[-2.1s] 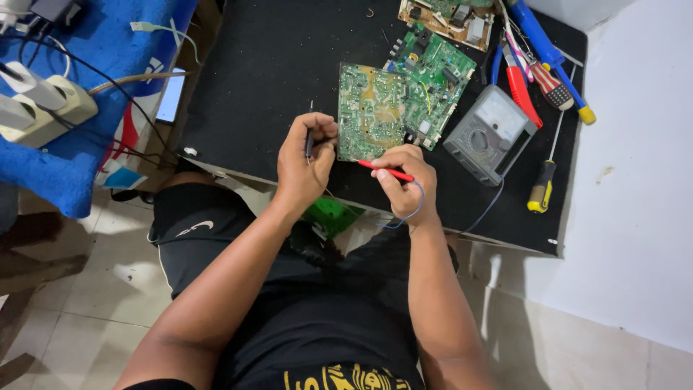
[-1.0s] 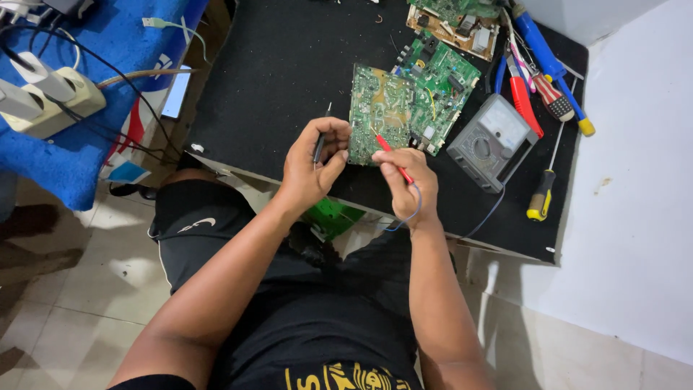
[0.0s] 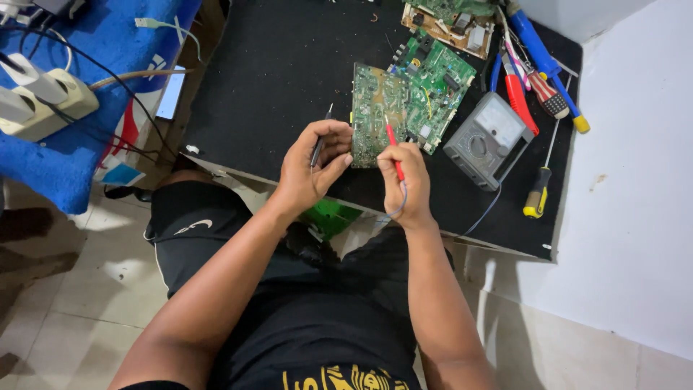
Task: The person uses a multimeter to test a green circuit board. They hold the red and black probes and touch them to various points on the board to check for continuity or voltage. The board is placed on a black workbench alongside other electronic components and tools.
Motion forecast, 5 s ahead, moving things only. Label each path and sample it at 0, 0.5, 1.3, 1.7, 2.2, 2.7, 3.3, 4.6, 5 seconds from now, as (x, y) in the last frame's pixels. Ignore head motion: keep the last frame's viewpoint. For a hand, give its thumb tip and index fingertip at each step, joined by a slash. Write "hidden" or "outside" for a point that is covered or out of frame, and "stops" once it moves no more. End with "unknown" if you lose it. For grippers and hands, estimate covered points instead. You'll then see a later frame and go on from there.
green and tan circuit board: (380, 115) (371, 117) (372, 118) (372, 118) (374, 119) (351, 103) (346, 112) stops
red multimeter probe: (395, 152) (392, 155) (392, 154) (395, 155) (405, 149) (433, 138) (398, 153) (363, 165) (362, 163)
black multimeter probe: (318, 146) (328, 162) (304, 139) (317, 140) (312, 113) (309, 143) (293, 139) (300, 129) (304, 132)
left hand: (351, 156)/(344, 127) (363, 168)/(357, 145) (321, 130)/(321, 119) (334, 135)/(332, 116) (344, 111)/(327, 102) (336, 131)/(315, 127) (313, 129)/(316, 108) (325, 131)/(320, 124) (325, 137)/(322, 128)
right hand: (383, 157)/(380, 158) (376, 161)/(377, 159) (373, 159)/(375, 157) (378, 156)/(378, 151) (376, 157)/(392, 143) (398, 145)/(421, 129) (391, 155)/(390, 136) (358, 169)/(351, 160) (359, 169)/(353, 160)

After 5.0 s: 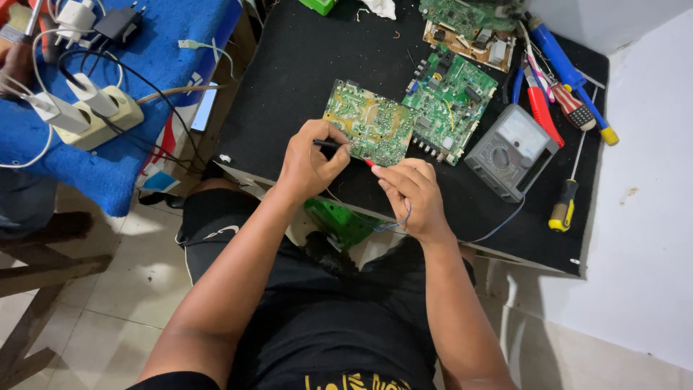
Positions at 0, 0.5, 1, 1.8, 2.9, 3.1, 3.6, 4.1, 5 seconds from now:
red multimeter probe: (383, 173) (386, 175) (394, 177) (397, 170) (397, 169) (392, 170) (397, 170) (393, 172) (392, 173)
right hand: (380, 179)/(374, 170) (381, 179)/(376, 171) (387, 178)/(385, 168) (392, 172)/(390, 163) (392, 169)/(389, 162) (389, 172)/(387, 164) stops

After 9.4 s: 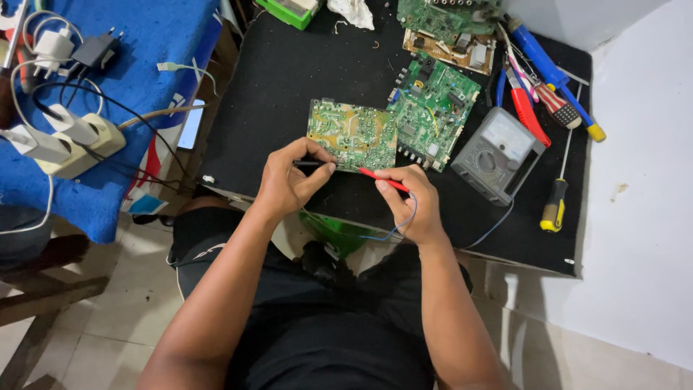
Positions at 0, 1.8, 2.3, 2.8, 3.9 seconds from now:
red multimeter probe: (384, 179) hidden hidden (400, 162) (406, 183)

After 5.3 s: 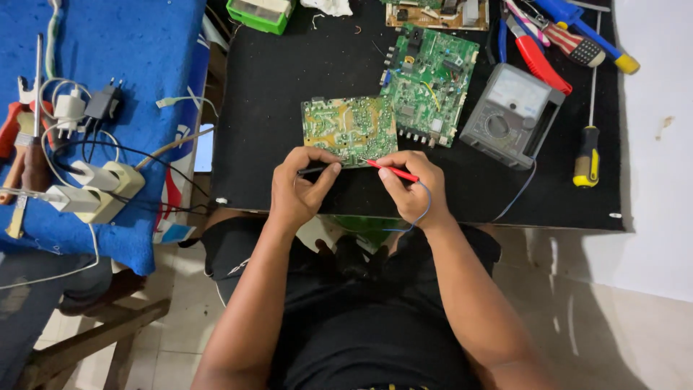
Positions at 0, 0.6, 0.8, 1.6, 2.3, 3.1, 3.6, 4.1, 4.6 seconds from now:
red multimeter probe: (393, 170) (396, 166) (396, 165) (395, 166) (397, 164) (397, 169) (398, 162) stops
black multimeter probe: (314, 169) (299, 164) (289, 161) (285, 157) (286, 155) (295, 161) (298, 161) (309, 155) (319, 163)
left hand: (336, 163)/(333, 157) (323, 156)/(319, 151) (311, 149)/(307, 148) (304, 146)/(298, 140) (309, 147)/(300, 140) (315, 151)/(311, 146) (317, 149)/(317, 149) (327, 149)/(321, 142) (336, 163)/(330, 154)
right hand: (383, 170)/(383, 163) (386, 165)/(384, 158) (385, 164)/(384, 158) (386, 165)/(385, 159) (387, 162)/(389, 158) (385, 168)/(386, 165) (387, 158)/(382, 163) (392, 156)/(392, 150) (387, 156)/(387, 151)

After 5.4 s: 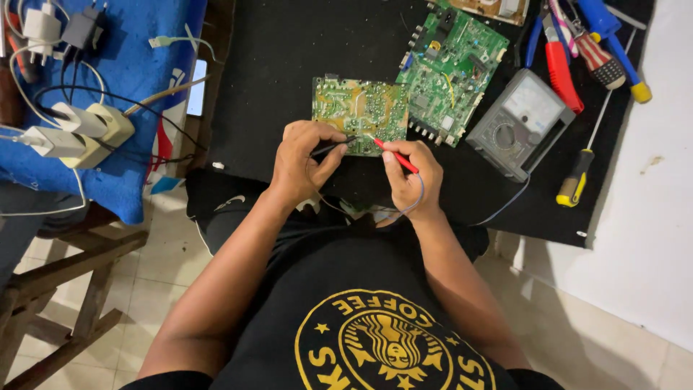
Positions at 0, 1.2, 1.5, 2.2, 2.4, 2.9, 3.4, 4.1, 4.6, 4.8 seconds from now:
red multimeter probe: (396, 155) (401, 153) (399, 147) (403, 158) (404, 156) (408, 146) (418, 153) (404, 154) stops
black multimeter probe: (327, 148) (331, 142) (328, 137) (329, 147) (322, 141) (321, 127) (315, 133) (322, 136) stops
left hand: (346, 145)/(343, 138) (348, 146)/(346, 147) (346, 135)/(345, 131) (346, 145)/(344, 139) (344, 139)/(343, 133) (338, 128)/(335, 123) (332, 132)/(328, 128) (339, 137)/(334, 127) (348, 140)/(345, 125) (347, 139)/(346, 127)
right hand: (387, 150)/(386, 146) (395, 149)/(391, 147) (388, 142)/(383, 138) (400, 154)/(390, 150) (396, 154)/(394, 147) (401, 147)/(399, 138) (406, 148)/(407, 140) (393, 151)/(395, 144) (391, 152)/(391, 147) (392, 153)/(391, 149)

